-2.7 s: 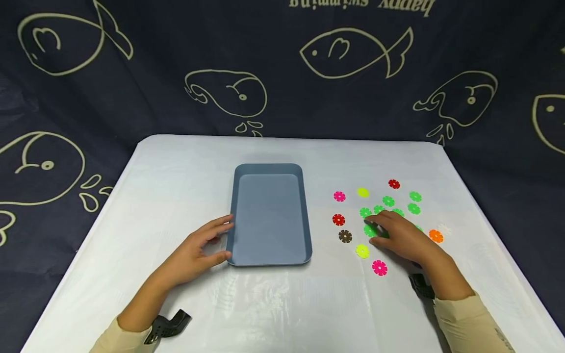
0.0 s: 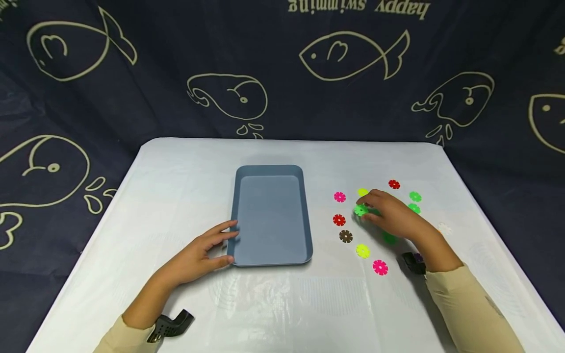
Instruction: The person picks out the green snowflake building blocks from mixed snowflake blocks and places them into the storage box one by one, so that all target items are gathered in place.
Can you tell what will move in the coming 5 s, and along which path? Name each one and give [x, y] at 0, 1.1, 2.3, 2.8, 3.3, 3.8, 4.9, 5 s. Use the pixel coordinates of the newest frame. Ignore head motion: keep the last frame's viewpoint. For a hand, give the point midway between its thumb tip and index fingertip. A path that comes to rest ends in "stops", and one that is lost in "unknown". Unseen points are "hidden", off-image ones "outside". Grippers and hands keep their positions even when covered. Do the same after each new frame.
green snowflake block: [360, 210] [328, 186] [298, 178] [284, 177] [272, 177] [261, 173] [251, 173] [251, 176]
right hand: [362, 214] [329, 190] [296, 181] [282, 180] [271, 180] [259, 176] [249, 174] [249, 177]

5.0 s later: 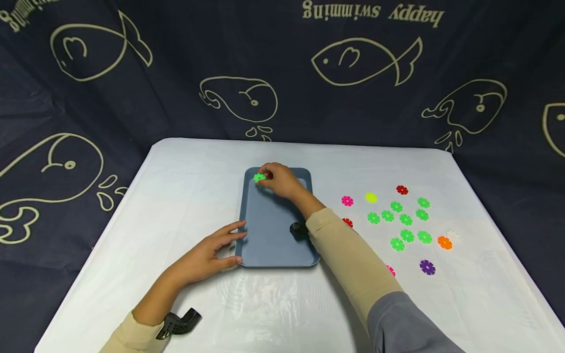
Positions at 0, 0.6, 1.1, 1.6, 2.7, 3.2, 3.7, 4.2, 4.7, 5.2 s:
right hand: [258, 179] [258, 186] [257, 189] [258, 189] [264, 171] [291, 166] [333, 181] [361, 202] [374, 216] [374, 221]

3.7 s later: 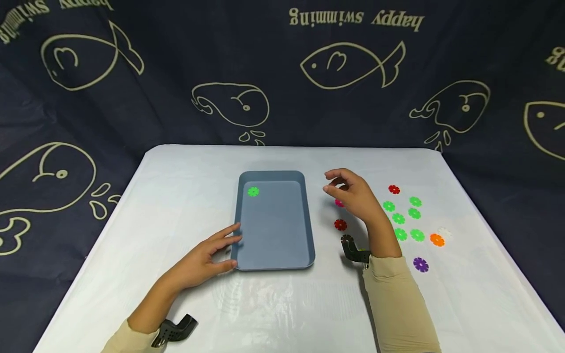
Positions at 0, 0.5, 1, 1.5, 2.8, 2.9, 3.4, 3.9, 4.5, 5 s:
green snowflake block: [366, 217] [366, 217] [366, 217] [367, 217] [364, 214] [363, 211] [354, 202] [342, 195] [325, 189] [306, 188]
right hand: [325, 182] [353, 202] [367, 215] [368, 220] [365, 217] [365, 215] [355, 206] [343, 198] [325, 192] [306, 192]

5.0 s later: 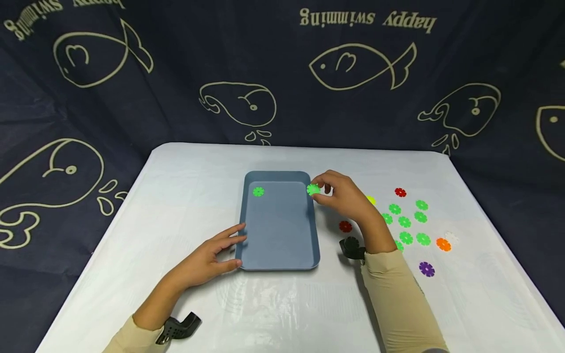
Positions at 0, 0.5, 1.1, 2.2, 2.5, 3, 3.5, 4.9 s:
green snowflake block: [313, 189] [299, 187] [282, 189] [267, 192] [262, 188] [256, 196] [256, 202] [257, 203]
right hand: [313, 193] [298, 191] [280, 192] [265, 193] [259, 191] [255, 197] [255, 205] [256, 204]

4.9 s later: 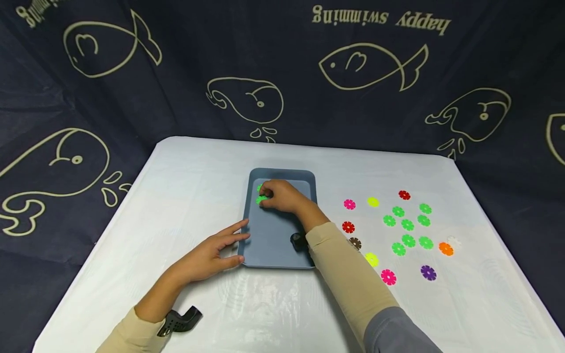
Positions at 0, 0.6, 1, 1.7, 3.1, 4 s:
right hand: [259, 201] [263, 193] [273, 184] [319, 191] [396, 245] [398, 251]

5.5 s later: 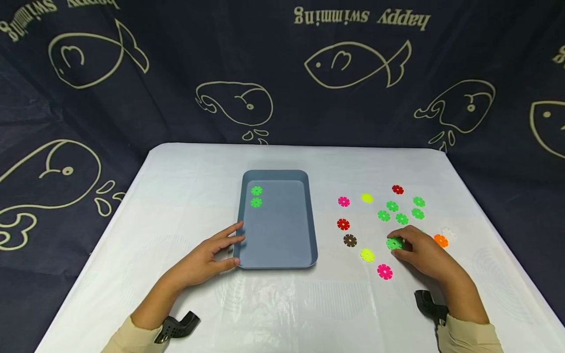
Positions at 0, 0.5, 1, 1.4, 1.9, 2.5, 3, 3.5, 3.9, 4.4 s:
green snowflake block: [394, 244] [390, 239] [380, 226] [362, 216] [339, 202] [316, 194] [295, 191] [277, 192] [266, 195] [259, 203]
right hand: [392, 247] [390, 244] [379, 231] [361, 221] [338, 207] [314, 197] [293, 195] [273, 195] [264, 198] [256, 206]

